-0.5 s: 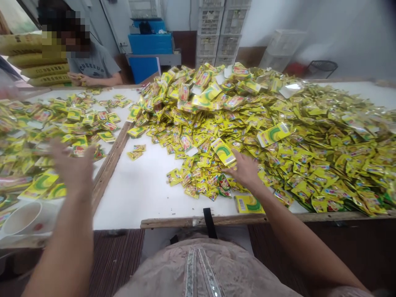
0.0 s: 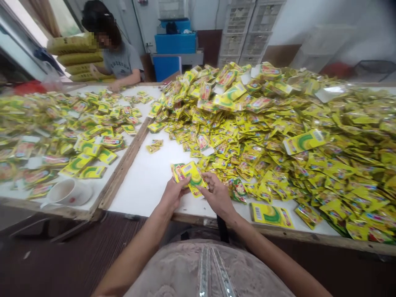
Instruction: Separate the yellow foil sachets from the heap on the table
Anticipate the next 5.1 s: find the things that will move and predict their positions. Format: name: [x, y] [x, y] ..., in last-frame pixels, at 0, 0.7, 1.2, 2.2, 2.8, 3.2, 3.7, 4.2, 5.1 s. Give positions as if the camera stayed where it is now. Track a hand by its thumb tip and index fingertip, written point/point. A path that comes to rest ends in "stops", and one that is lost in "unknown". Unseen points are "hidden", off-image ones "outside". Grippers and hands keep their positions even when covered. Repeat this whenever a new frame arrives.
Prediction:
yellow pouch with red picture: [180, 172] [161, 181] [183, 185] [202, 203] [208, 196] [203, 195] [198, 197] [194, 193] [189, 195]
yellow pouch with green arc: [195, 179] [191, 149] stops
small yellow foil sachet: hidden [185, 175] [242, 171] [214, 186] hidden hidden hidden hidden hidden
small green foil sachet: hidden hidden hidden hidden [237, 186] [235, 173] [214, 181] [213, 173] [200, 182]
left hand: [193, 175]/[190, 171] [166, 182]/[162, 177] [186, 185]/[181, 173] [209, 197]/[206, 193] [214, 189]/[208, 184] [208, 187]/[204, 183] [203, 189]/[200, 184] [198, 186]/[195, 179] [193, 186]/[193, 177]
right hand: [198, 186]/[200, 177] [192, 182]/[184, 178] [238, 171]/[240, 170] [214, 192]/[212, 183] [245, 189]/[237, 184] [238, 177]/[237, 174] [217, 182]/[224, 184] [217, 175]/[215, 169] [202, 180]/[203, 184]

